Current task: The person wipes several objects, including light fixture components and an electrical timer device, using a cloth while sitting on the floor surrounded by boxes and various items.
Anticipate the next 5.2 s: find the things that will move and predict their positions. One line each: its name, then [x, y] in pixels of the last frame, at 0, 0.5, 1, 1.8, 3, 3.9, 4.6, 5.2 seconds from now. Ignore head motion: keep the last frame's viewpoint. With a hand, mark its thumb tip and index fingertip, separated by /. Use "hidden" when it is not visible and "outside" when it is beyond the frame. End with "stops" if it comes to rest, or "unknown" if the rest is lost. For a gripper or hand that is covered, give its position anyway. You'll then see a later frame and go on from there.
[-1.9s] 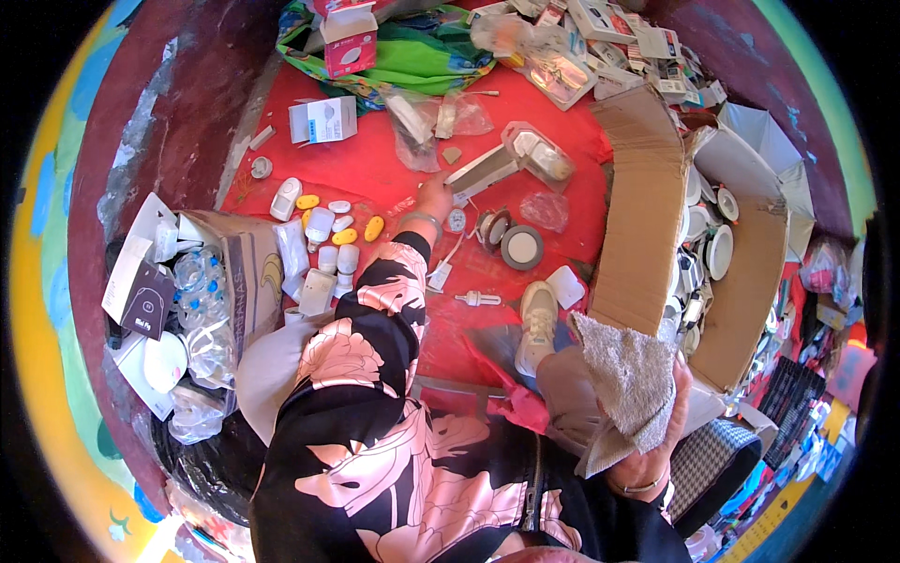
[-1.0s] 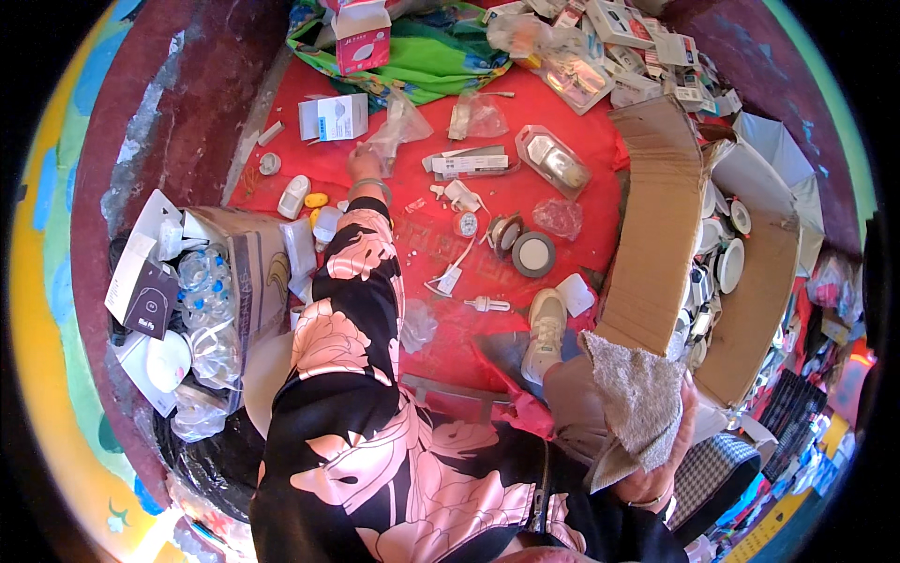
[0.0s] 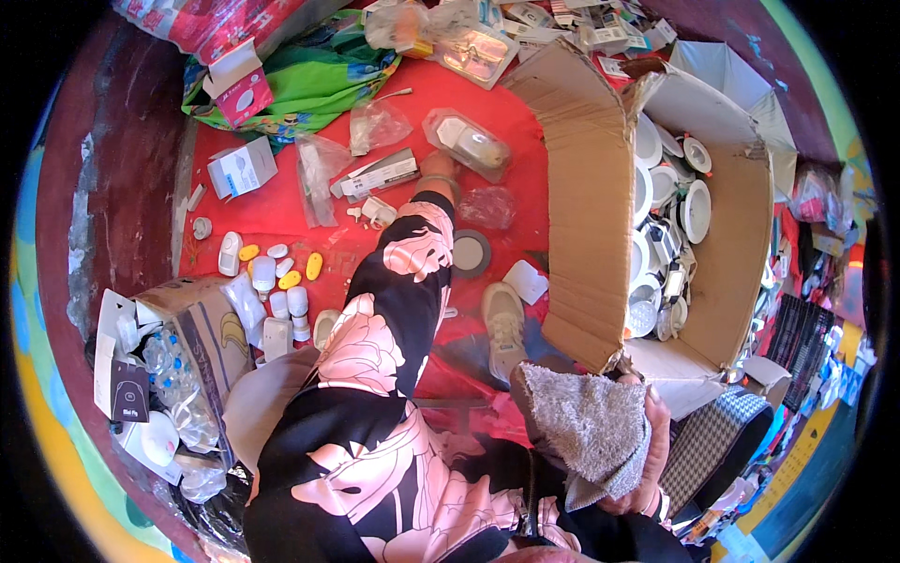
gray cloth: [591, 426] [611, 421] [552, 544] outside outside outside outside outside
plug-in timer in clear blister pack: [467, 144] [479, 259] outside outside outside outside outside outside
left hand: [452, 156]/[447, 158] [406, 163]/[451, 152] [392, 484]/[467, 458] outside/[454, 554] outside outside outside/[293, 553] outside
right hand: [653, 385]/[621, 391] [675, 418]/[654, 394] [596, 553]/[609, 533] outside outside outside outside outside

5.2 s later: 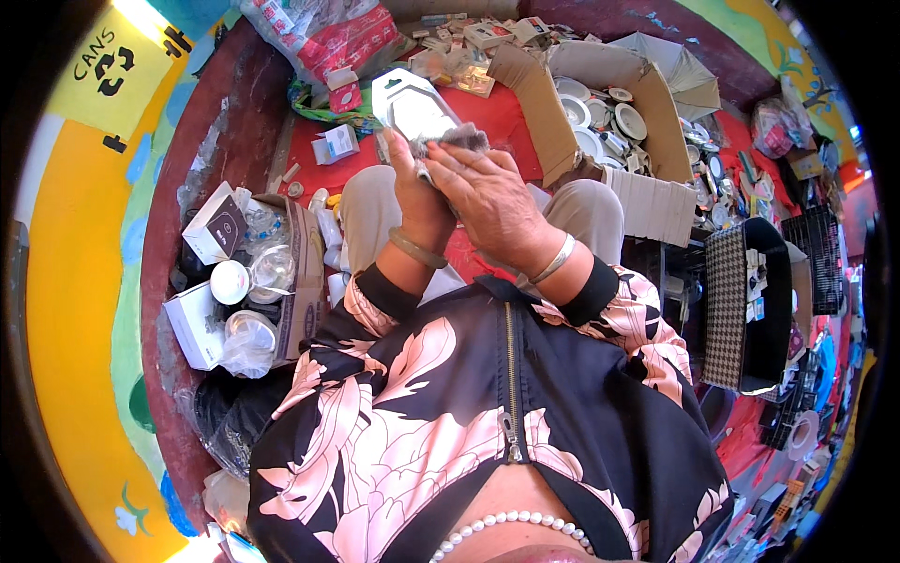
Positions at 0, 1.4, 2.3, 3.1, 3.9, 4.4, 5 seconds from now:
gray cloth: [458, 144] [559, 181] [527, 113] [521, 226] [534, 144] [517, 126] [493, 154]
plug-in timer in clear blister pack: [425, 127] [445, 140] [480, 170] [469, 154] [500, 197] [475, 173] [470, 141]
left hand: [385, 133]/[439, 111] [379, 129]/[438, 106] [421, 131]/[482, 127] [406, 144]/[464, 131] [455, 162]/[499, 161] [420, 142]/[470, 136] [423, 129]/[474, 127]
right hand: [458, 196]/[431, 163] [566, 161]/[560, 136] [535, 125]/[524, 90] [521, 195]/[519, 179] [528, 112]/[524, 91] [504, 114]/[494, 98] [485, 218]/[469, 212]

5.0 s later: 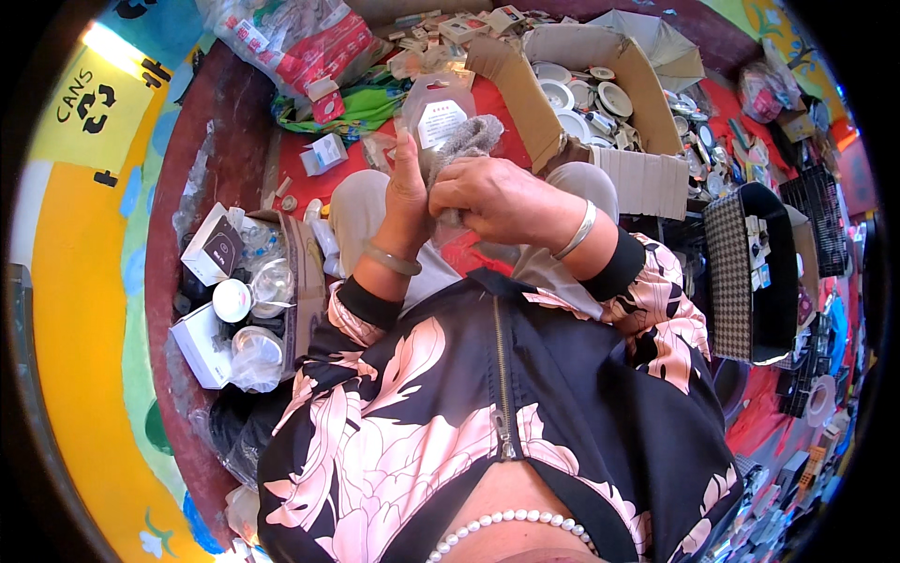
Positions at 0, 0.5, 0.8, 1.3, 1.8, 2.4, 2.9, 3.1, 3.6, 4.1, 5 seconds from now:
gray cloth: [467, 148] [498, 204] [511, 211] [491, 199] [473, 108] [467, 160] [594, 115] [490, 115] [566, 131] [506, 148] [470, 197]
plug-in timer in clear blister pack: [444, 138] [395, 144] [438, 129] [423, 150] [457, 187] [485, 229] [464, 200] [481, 213] [449, 177] [482, 184] [424, 142]
left hand: [396, 132]/[448, 123] [325, 144]/[384, 110] [381, 134]/[406, 121] [394, 152]/[432, 135] [412, 171]/[456, 160] [462, 196]/[497, 189] [425, 191]/[465, 176] [443, 196]/[483, 183] [392, 161]/[433, 156] [436, 164]/[474, 157] [376, 134]/[424, 118]
right hand: [466, 213]/[449, 208] [492, 152]/[480, 151] [492, 156]/[487, 146] [488, 148]/[486, 136] [501, 169]/[467, 145] [494, 165]/[467, 139] [617, 66]/[589, 69] [529, 103]/[506, 91] [578, 85]/[562, 76] [483, 154]/[481, 140] [499, 206]/[488, 194]

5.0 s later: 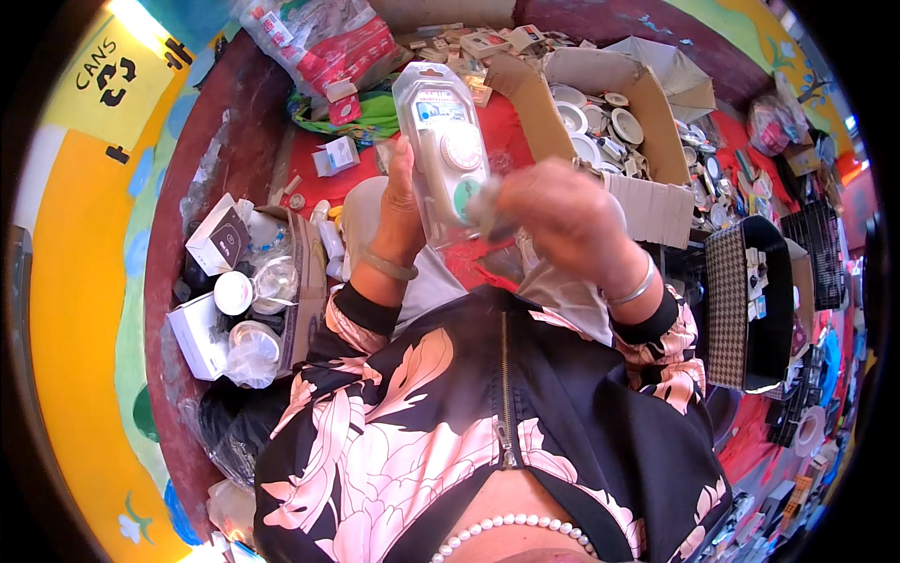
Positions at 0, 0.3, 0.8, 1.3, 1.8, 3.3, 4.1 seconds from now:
gray cloth: [492, 211] [464, 126] [476, 259] [470, 115] [517, 224] [489, 231] [579, 166]
plug-in timer in clear blister pack: [447, 152] [465, 164] [422, 149] [469, 183] [435, 154] [407, 137] [476, 158]
left hand: [402, 139]/[449, 129] [416, 143]/[463, 130] [358, 146]/[417, 122] [421, 167]/[468, 154] [399, 160]/[442, 135] [431, 170]/[398, 138] [434, 163]/[473, 141]
right hand: [520, 222]/[510, 210] [489, 166]/[478, 140] [516, 250]/[491, 239] [496, 140]/[477, 127] [508, 185]/[499, 170] [497, 211]/[490, 198] [625, 118]/[606, 96]

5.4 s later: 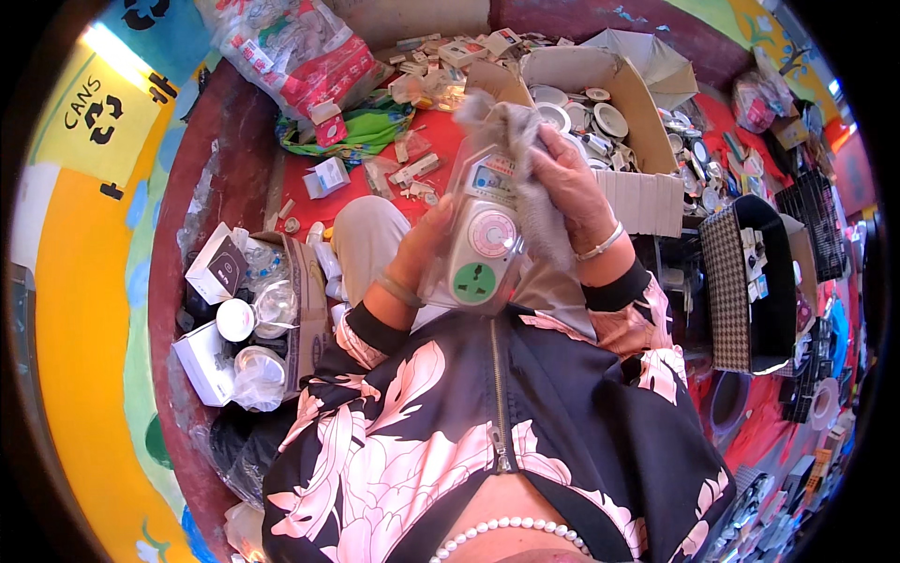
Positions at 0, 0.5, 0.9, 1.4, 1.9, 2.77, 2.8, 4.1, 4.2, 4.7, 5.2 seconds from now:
gray cloth: [529, 166] [541, 171] [511, 214] [567, 168] [528, 182] [516, 201] [518, 201] [499, 189] [497, 192] [504, 210] [510, 230]
plug-in timer in clear blister pack: [489, 225] [484, 227] [488, 256] [462, 215] [468, 213] [485, 214] [484, 214] [463, 209] [460, 205] [454, 203] [423, 182]
left hand: [438, 196]/[480, 189] [446, 199]/[480, 198] [483, 226]/[505, 223] [423, 199]/[455, 194] [427, 193]/[464, 189] [454, 205]/[482, 198] [452, 204]/[482, 198] [428, 171]/[450, 169] [422, 171]/[445, 168] [409, 170]/[433, 162] [370, 156]/[396, 139]
right hand: [531, 141]/[514, 121] [551, 129]/[530, 133] [487, 181]/[500, 178] [588, 122]/[568, 126] [552, 136]/[524, 126] [521, 133]/[509, 148] [522, 132]/[509, 148] [486, 180]/[481, 166] [486, 188]/[485, 171] [501, 211]/[502, 188] [504, 224]/[500, 207]

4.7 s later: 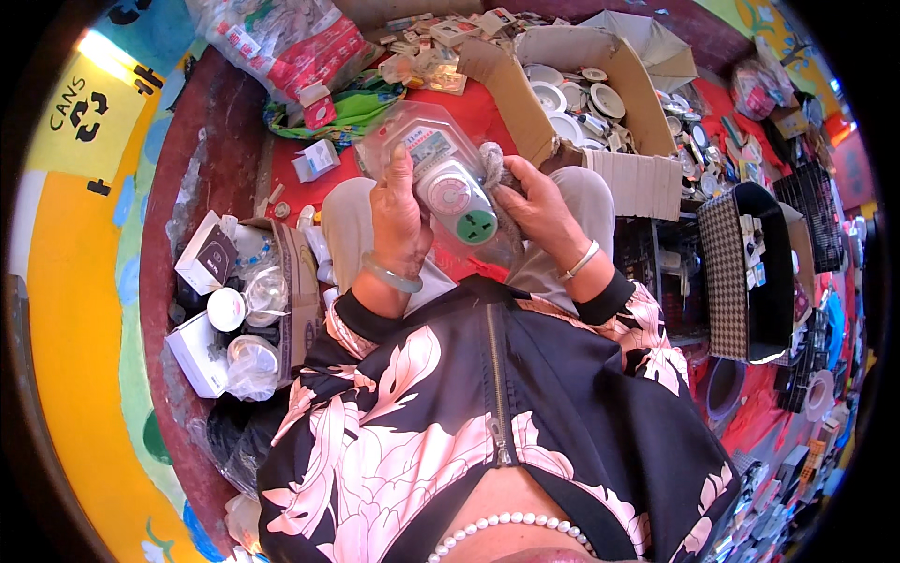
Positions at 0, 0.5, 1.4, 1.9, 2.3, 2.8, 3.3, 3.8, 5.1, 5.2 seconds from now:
gray cloth: [496, 190] [504, 211] [535, 177] [499, 156] [505, 174] [522, 179] [501, 175] [482, 217] [491, 152] [506, 166]
plug-in timer in clear blister pack: [444, 183] [411, 162] [463, 150] [476, 204] [442, 188] [444, 179] [463, 193] [430, 167] [470, 180] [479, 187]
left hand: [395, 150]/[421, 141] [355, 137]/[382, 119] [371, 143]/[386, 117] [476, 192]/[473, 185] [420, 158]/[418, 158] [407, 150]/[414, 151] [422, 157]/[427, 164] [382, 143]/[393, 149] [461, 173]/[463, 171] [450, 169]/[455, 168]
right hand: [493, 191]/[494, 167] [497, 205]/[493, 186] [537, 146]/[527, 140] [510, 183]/[511, 167] [513, 185]/[517, 175] [533, 139]/[514, 131] [492, 148]/[485, 144] [476, 198]/[472, 194] [498, 134]/[499, 114] [513, 130]/[507, 120]

